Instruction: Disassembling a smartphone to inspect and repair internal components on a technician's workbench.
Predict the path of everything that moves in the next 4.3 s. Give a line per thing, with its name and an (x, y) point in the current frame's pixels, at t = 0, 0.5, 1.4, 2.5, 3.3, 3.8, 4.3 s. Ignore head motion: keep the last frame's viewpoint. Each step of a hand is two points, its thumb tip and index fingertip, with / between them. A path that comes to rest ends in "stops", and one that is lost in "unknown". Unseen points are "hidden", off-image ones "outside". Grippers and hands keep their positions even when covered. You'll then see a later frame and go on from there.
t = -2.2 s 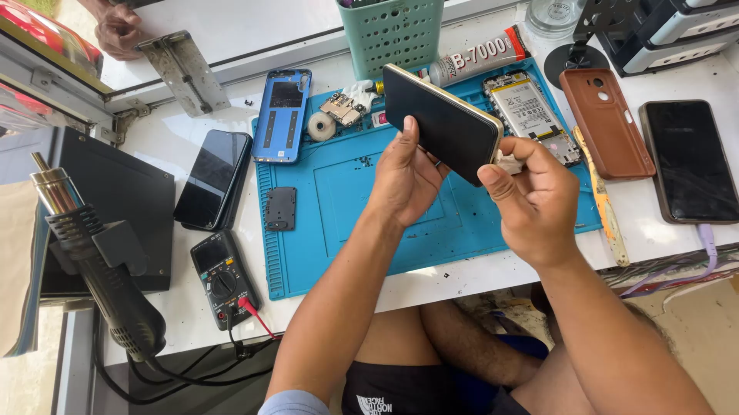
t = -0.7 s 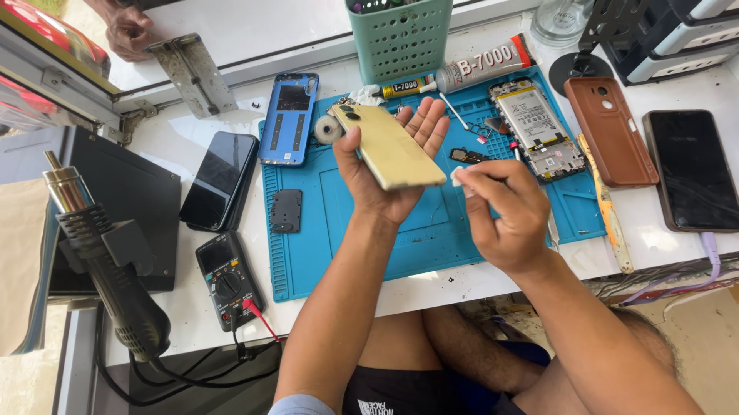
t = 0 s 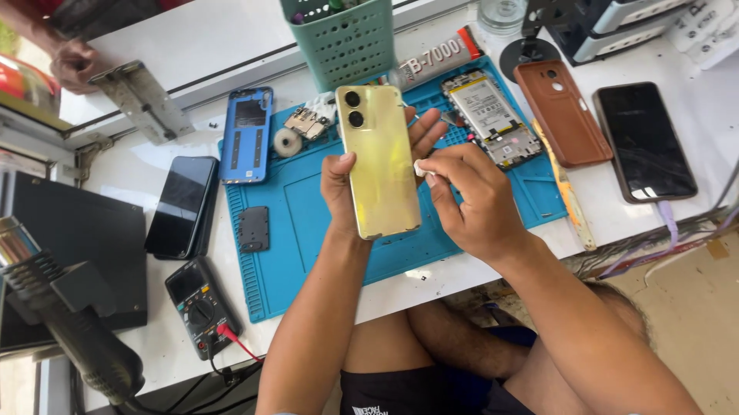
gold smartphone: (378, 161) (386, 164) (386, 164) (377, 162) (384, 135) (381, 150) (377, 147)
brown phone case: (561, 113) (561, 113) (553, 101) (426, 120) (371, 124) (370, 143) (378, 145)
crumpled white tissue: (421, 168) (467, 143) (514, 138) stops
left hand: (350, 159)/(415, 104) (362, 154)/(426, 109) (366, 153)/(413, 115) (354, 151)/(393, 107) (373, 134)/(290, 120) (340, 129)/(340, 123) (337, 124)/(348, 120)
right hand: (435, 173)/(421, 163) (477, 139)/(471, 137) (546, 135)/(568, 128) (433, 198)/(415, 175) (436, 179)/(431, 137) (436, 194)/(438, 149) (428, 180)/(409, 155)

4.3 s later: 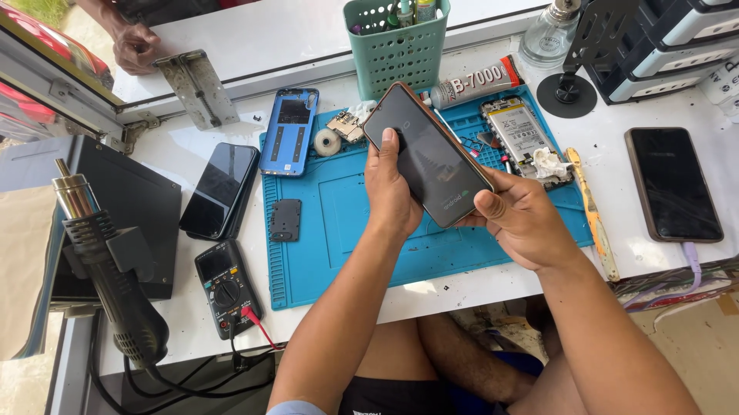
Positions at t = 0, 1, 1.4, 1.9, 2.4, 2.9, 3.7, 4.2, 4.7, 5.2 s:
gold smartphone: (426, 154) (441, 132) (451, 133) (457, 132) (452, 138) (439, 149) (392, 144) (311, 178) (310, 180) (339, 211)
brown phone case: (428, 153) (441, 134) (450, 134) (456, 133) (452, 140) (440, 150) (392, 145) (311, 180) (311, 183) (342, 215)
left hand: (391, 129)/(400, 127) (425, 141)/(399, 108) (431, 140)/(408, 107) (434, 141)/(413, 112) (437, 141)/(441, 114) (396, 139)/(455, 122) (368, 120)/(381, 122) (290, 152)/(278, 154) (326, 165)/(257, 157) (352, 137)/(314, 122)
right hand: (475, 191)/(456, 166) (460, 192)/(482, 155) (463, 196)/(486, 163) (458, 206)/(498, 144) (436, 219)/(471, 169) (454, 231)/(465, 177) (464, 212)/(486, 158) (526, 179)/(555, 146) (530, 179)/(559, 146) (539, 180)/(578, 146)

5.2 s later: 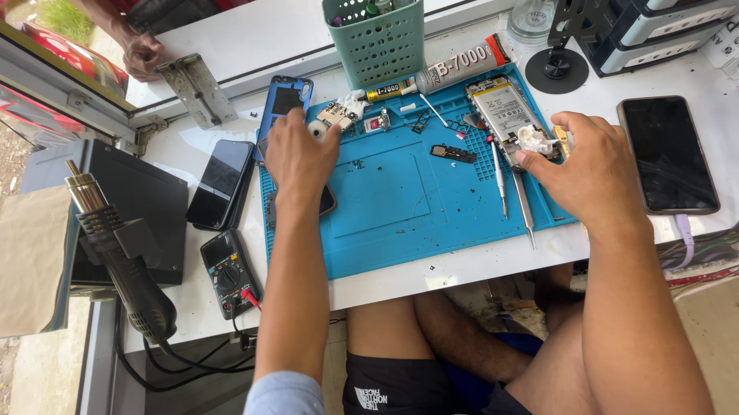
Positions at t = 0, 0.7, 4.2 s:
crumpled white tissue: (535, 139) (532, 141) (591, 140)
opened phone chassis with battery: (509, 118) (509, 118) (467, 79)
left hand: (337, 126)/(301, 114) (353, 130)/(323, 99) (474, 139)/(442, 104)
right hand: (517, 157)/(557, 120) (543, 149)/(539, 130) (616, 140)/(618, 134)

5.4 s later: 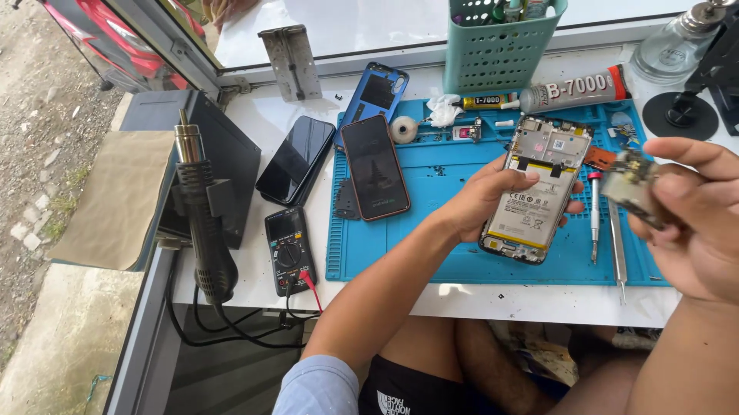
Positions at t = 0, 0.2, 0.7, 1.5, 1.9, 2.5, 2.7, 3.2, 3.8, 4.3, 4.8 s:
opened phone chassis with battery: (536, 189) (537, 196) (539, 210) (549, 218) (549, 220) (549, 220) (548, 220) (549, 220) (544, 222) (546, 226) (551, 230)
phone motherboard: (635, 188) (621, 175) (612, 163) (581, 174) (581, 175) (579, 177) (579, 177) (576, 176) (568, 178) (570, 185) (572, 188)
left hand: (536, 179)/(569, 158) (538, 180)/(564, 164) (544, 195)/(567, 178) (561, 234)/(569, 191) (568, 223)/(573, 192) (569, 209)/(582, 189) (552, 183)/(567, 192) (542, 170)/(571, 187) (537, 170)/(558, 191) (547, 177)/(564, 191) (552, 185)/(565, 194)
right hand: (663, 182)/(647, 151) (643, 171)/(661, 157) (638, 170)/(645, 157) (612, 177)/(612, 163) (610, 178)/(613, 164) (609, 182)/(616, 168) (611, 182)/(615, 169) (604, 179)/(622, 169) (595, 179)/(611, 168) (595, 180)/(610, 172) (595, 184)/(616, 179)

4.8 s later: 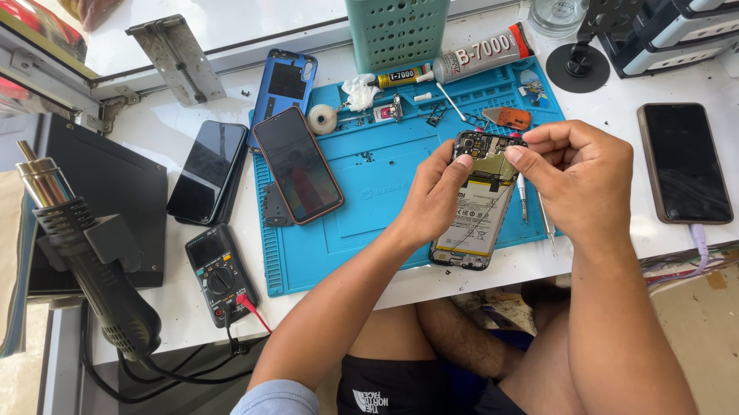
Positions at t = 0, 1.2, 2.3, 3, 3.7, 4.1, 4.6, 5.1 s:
opened phone chassis with battery: (476, 201) (477, 200) (472, 193) (473, 195) (474, 197) (475, 200) (476, 201) (464, 186)
phone motherboard: (487, 156) (487, 152) (478, 147) (479, 148) (483, 153) (484, 154) (485, 153) (464, 129)
left hand: (468, 155)/(483, 162) (459, 154)/(478, 153) (465, 152)/(474, 145) (467, 154)/(475, 149) (473, 159)/(479, 154) (470, 158)/(479, 156) (470, 157)/(481, 150) (454, 143)/(461, 142)
right hand: (507, 147)/(524, 139) (521, 147)/(518, 150) (486, 188)/(492, 127) (501, 176)/(489, 131) (514, 177)/(500, 140) (515, 175)/(502, 144) (516, 178)/(506, 146) (449, 172)/(447, 167)

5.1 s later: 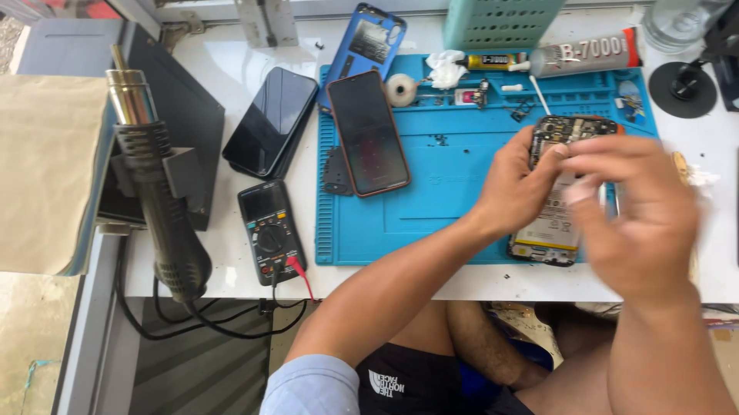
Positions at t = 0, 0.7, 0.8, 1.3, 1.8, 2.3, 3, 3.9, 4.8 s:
opened phone chassis with battery: (557, 193) (570, 188) (570, 189) (569, 193) (571, 193) (572, 194) (573, 196) (549, 189) (573, 204)
phone motherboard: (575, 131) (576, 149) (575, 150) (576, 152) (577, 154) (578, 156) (580, 158) (555, 140) (585, 167)
left hand: (562, 145)/(563, 145) (566, 157)/(566, 156) (566, 157)/(566, 157) (565, 160)/(569, 160) (564, 163)/(567, 162) (563, 162)/(565, 168) (563, 164)/(566, 169) (544, 147)/(546, 150) (570, 171)/(567, 181)
right hand: (574, 175)/(572, 170) (416, 185)/(391, 183) (415, 185)/(389, 184) (419, 187)/(390, 180) (416, 191)/(387, 184) (419, 193)/(380, 182) (420, 194)/(381, 180) (335, 161)/(384, 96) (409, 178)/(386, 172)

